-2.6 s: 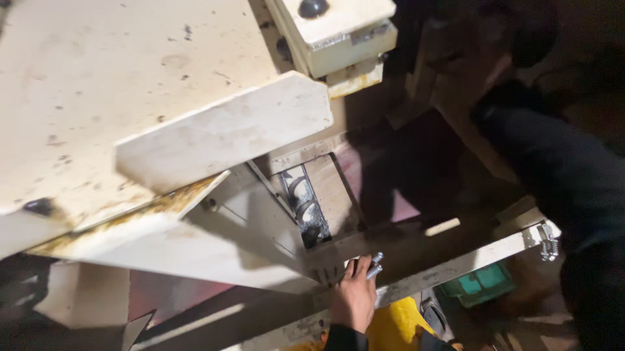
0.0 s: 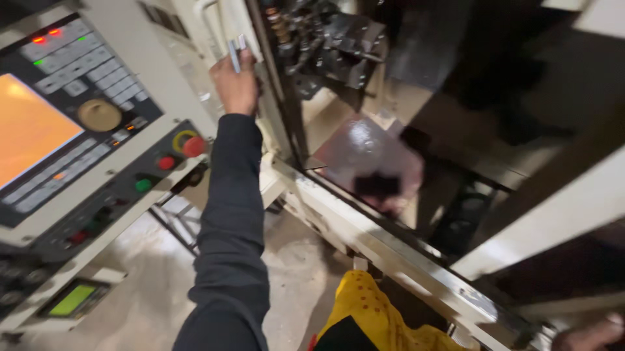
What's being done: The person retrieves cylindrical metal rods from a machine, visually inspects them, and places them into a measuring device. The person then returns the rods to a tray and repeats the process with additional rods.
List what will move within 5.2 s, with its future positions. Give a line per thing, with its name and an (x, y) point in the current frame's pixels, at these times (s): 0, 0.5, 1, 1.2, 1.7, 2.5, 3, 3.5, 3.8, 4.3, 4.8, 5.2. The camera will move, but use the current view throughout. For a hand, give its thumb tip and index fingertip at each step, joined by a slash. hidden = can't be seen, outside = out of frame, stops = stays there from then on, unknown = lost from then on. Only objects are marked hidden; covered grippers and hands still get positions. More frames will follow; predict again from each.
cream sliding door with windows: (200, 39) (236, 59) (331, 77) (349, 99) (379, 115) (427, 165) (427, 165) hidden hidden hidden hidden hidden
cream sliding door with windows: (586, 307) outside outside outside outside outside stops
steel rod: (234, 57) (284, 101) (379, 179) (424, 210) (494, 248) outside outside outside outside outside outside outside
steel rod: (244, 51) (297, 102) (408, 173) (453, 207) (521, 248) outside outside outside outside outside outside outside
left hand: (245, 54)/(243, 56) (299, 92)/(300, 103) (403, 178)/(411, 177) (444, 216)/(457, 209) (515, 254)/(525, 245) outside outside outside outside outside outside outside
right hand: (612, 287)/outside outside (600, 286)/outside (563, 271)/(592, 272) (502, 246)/(478, 241) outside outside outside outside outside outside outside

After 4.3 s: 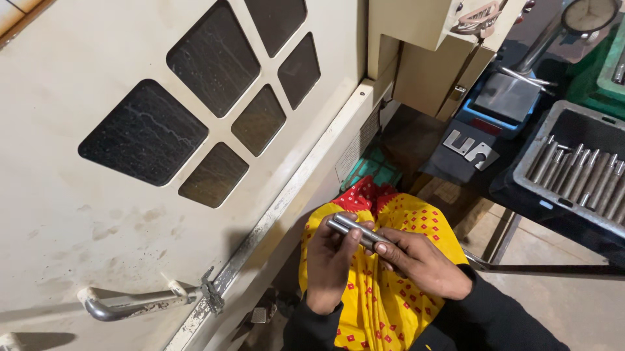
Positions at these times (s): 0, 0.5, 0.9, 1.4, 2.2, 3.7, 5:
steel rod: (363, 231) (383, 234) (382, 234) (375, 235) (378, 227) (426, 261) (429, 258)
steel rod: (356, 236) (371, 236) (370, 237) (367, 240) (366, 235) (418, 258) (412, 259)
left hand: (356, 231)/(352, 218) (367, 235)/(362, 212) (367, 236)/(364, 223) (337, 223)/(338, 209) (361, 236)/(382, 227) (424, 277)/(426, 260) (417, 274)/(414, 255)
right hand: (377, 244)/(370, 252) (382, 240)/(382, 241) (383, 248)/(381, 239) (386, 249)/(385, 243) (392, 242)/(388, 247) (443, 266)/(438, 218) (429, 264)/(436, 233)

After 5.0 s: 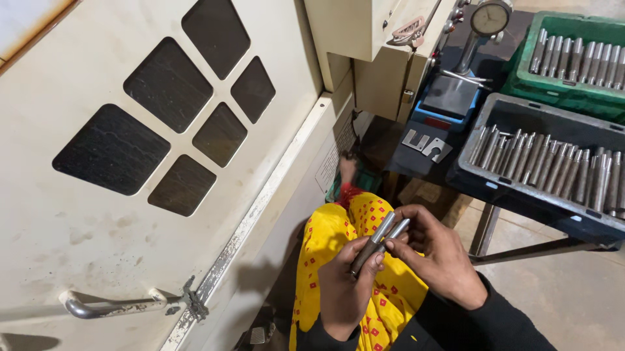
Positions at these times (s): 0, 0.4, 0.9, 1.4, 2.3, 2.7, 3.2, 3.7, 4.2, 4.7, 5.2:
steel rod: (389, 241) (378, 237) (363, 229) (360, 226) (352, 228) (361, 230) (462, 191) (455, 146) (476, 84) stops
steel rod: (373, 243) (356, 233) (343, 224) (345, 229) (345, 231) (346, 233) (307, 203) (302, 160) (308, 164) stops
left hand: (378, 256)/(374, 239) (362, 245)/(365, 238) (348, 233)/(354, 228) (351, 238)/(349, 224) (348, 240)/(340, 224) (348, 243)/(342, 228) (306, 216)/(313, 210) (299, 170)/(298, 166) (304, 172)/(302, 167) stops
right hand: (390, 246)/(394, 218) (386, 246)/(379, 214) (374, 232)/(368, 214) (367, 232)/(364, 203) (358, 235)/(357, 195) (356, 233)/(348, 231) (473, 182)/(457, 181) (449, 151)/(443, 148) (467, 89)/(472, 84) (466, 102)/(472, 94) (468, 97)/(473, 89)

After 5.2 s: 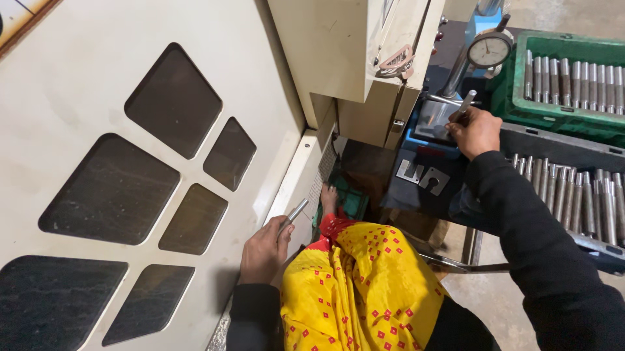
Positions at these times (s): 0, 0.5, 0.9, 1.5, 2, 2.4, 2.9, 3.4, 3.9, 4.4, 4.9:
steel rod: (461, 110) (463, 104) (464, 99) (463, 98) (462, 94) (463, 95) (412, 166) (342, 261) (264, 250) (268, 241) (277, 239)
steel rod: (292, 216) (292, 215) (292, 217) (292, 218) (291, 217) (292, 216) (291, 212) (337, 264) (454, 223) (470, 132) (457, 117)
left hand: (290, 228)/(285, 220) (290, 227)/(285, 221) (290, 228)/(285, 221) (291, 229)/(285, 221) (290, 229)/(284, 221) (290, 228)/(285, 221) (291, 226)/(287, 220) (344, 261)/(359, 253) (276, 244)/(285, 237) (275, 240)/(270, 232) (283, 239)/(276, 234)
right hand: (449, 125)/(454, 117) (451, 118)/(456, 112) (452, 115)/(455, 110) (452, 113)/(456, 107) (446, 111)/(461, 100) (446, 110)/(463, 100) (404, 179)/(414, 175) (355, 286)/(358, 272) (444, 228)/(435, 228) (450, 149)/(451, 142) (448, 133)/(454, 122)

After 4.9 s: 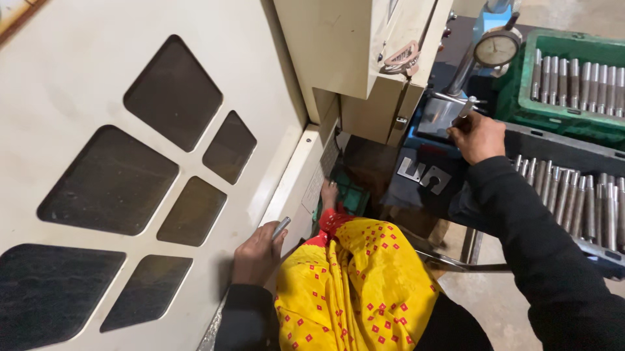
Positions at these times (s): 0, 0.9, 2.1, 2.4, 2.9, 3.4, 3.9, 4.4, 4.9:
steel rod: (277, 231) (280, 229) (280, 231) (280, 230) (277, 230) (349, 260) (441, 228) (498, 183) (489, 185)
steel rod: (462, 115) (468, 101) (469, 95) (468, 97) (438, 136) (366, 265) (453, 229) (505, 181) (496, 183)
metal snap gauge with round notch: (436, 179) (436, 179) (436, 179) (436, 179) (436, 179) (436, 179) (436, 179) (427, 178) (408, 213)
left hand: (283, 231)/(276, 226) (285, 230)/(278, 224) (284, 232)/(278, 226) (283, 232)/(277, 226) (283, 230)/(276, 224) (343, 253)/(360, 247) (421, 238)/(425, 231) (425, 217)/(424, 201) (420, 209)/(425, 189)
right hand: (451, 130)/(458, 120) (456, 118)/(461, 112) (456, 112)/(462, 106) (453, 111)/(467, 104) (433, 143)/(438, 139) (372, 280)/(369, 267) (443, 245)/(440, 243) (498, 192)/(513, 190) (492, 195)/(507, 192)

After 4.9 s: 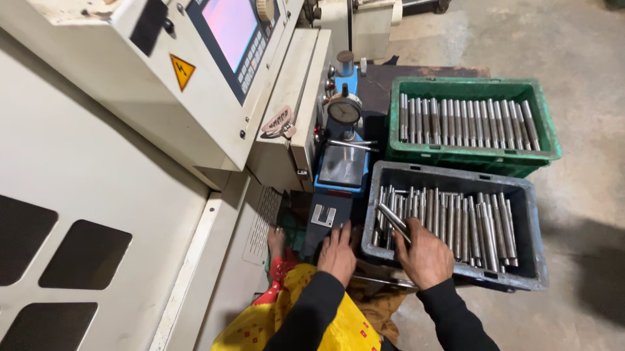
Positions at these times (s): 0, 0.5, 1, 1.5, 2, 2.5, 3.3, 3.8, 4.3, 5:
steel rod: (393, 222) (394, 217) (317, 313) outside outside outside outside outside outside outside
steel rod: (397, 219) (400, 214) (326, 305) outside (282, 350) outside outside outside outside outside
metal snap gauge with round notch: (335, 260) (322, 303) outside outside outside outside outside outside outside outside
left hand: (349, 252)/(350, 231) (319, 301)/(323, 295) outside outside outside outside outside outside outside outside
right hand: (396, 232)/(409, 226) (397, 228)/(412, 222) (321, 331)/(319, 319) outside outside outside outside outside outside outside

